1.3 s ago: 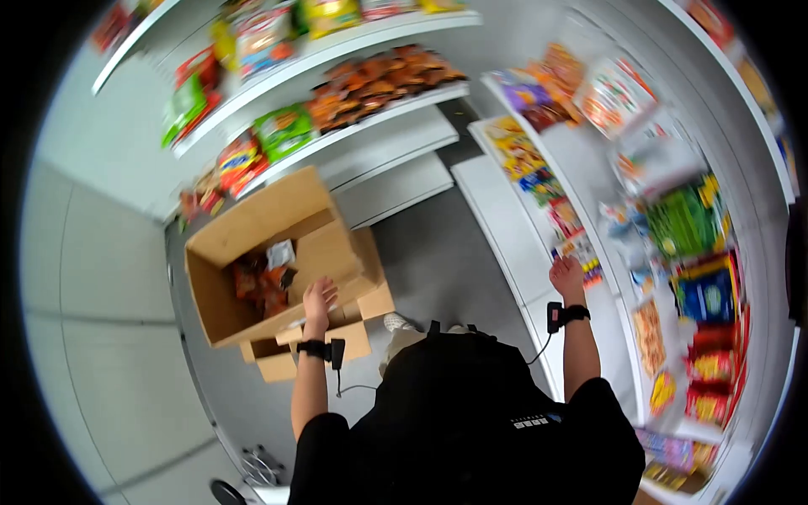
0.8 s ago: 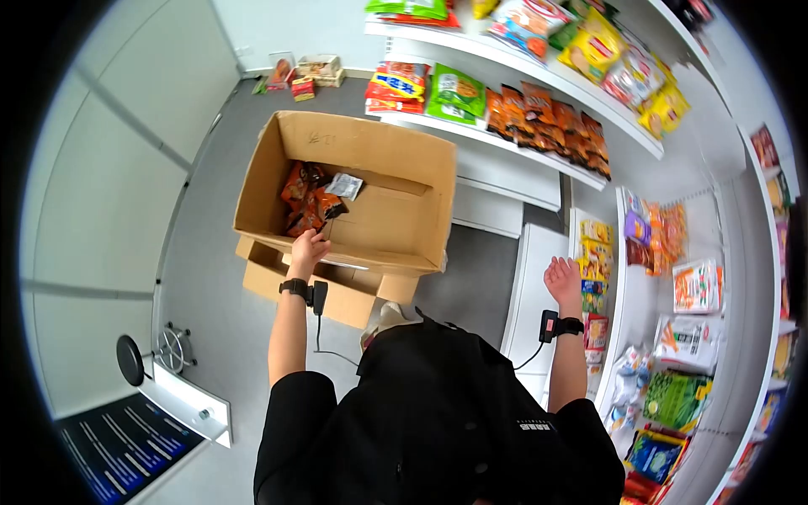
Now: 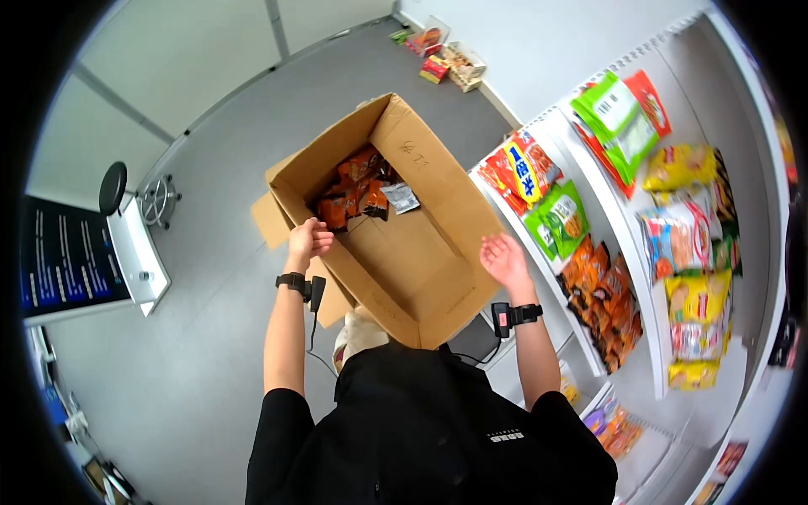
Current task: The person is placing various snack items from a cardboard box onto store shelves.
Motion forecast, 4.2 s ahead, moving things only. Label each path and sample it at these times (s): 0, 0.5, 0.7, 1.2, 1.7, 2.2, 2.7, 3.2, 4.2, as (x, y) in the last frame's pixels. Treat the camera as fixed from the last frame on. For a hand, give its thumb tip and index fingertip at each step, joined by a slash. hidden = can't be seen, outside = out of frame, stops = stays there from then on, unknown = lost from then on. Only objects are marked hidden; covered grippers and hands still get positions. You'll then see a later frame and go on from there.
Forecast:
bright orange snack bag: (359, 165) (359, 165) (359, 165) (352, 168) (360, 169) (362, 184) (423, 206) (487, 266) (578, 386)
left hand: (313, 217)/(325, 225) (311, 211)/(322, 221) (311, 211)/(322, 221) (310, 212)/(322, 222) (313, 211)/(323, 223) (315, 217)/(325, 227) (351, 237)/(348, 233) (444, 291)/(439, 249) (552, 385)/(552, 377)
right hand: (503, 233)/(493, 237) (400, 191)/(396, 199) (374, 181)/(372, 187) (351, 170)/(352, 163) (360, 174)/(360, 167) (372, 187)/(372, 185) (447, 222)/(446, 214) (520, 295)/(514, 284) (583, 426)/(583, 411)

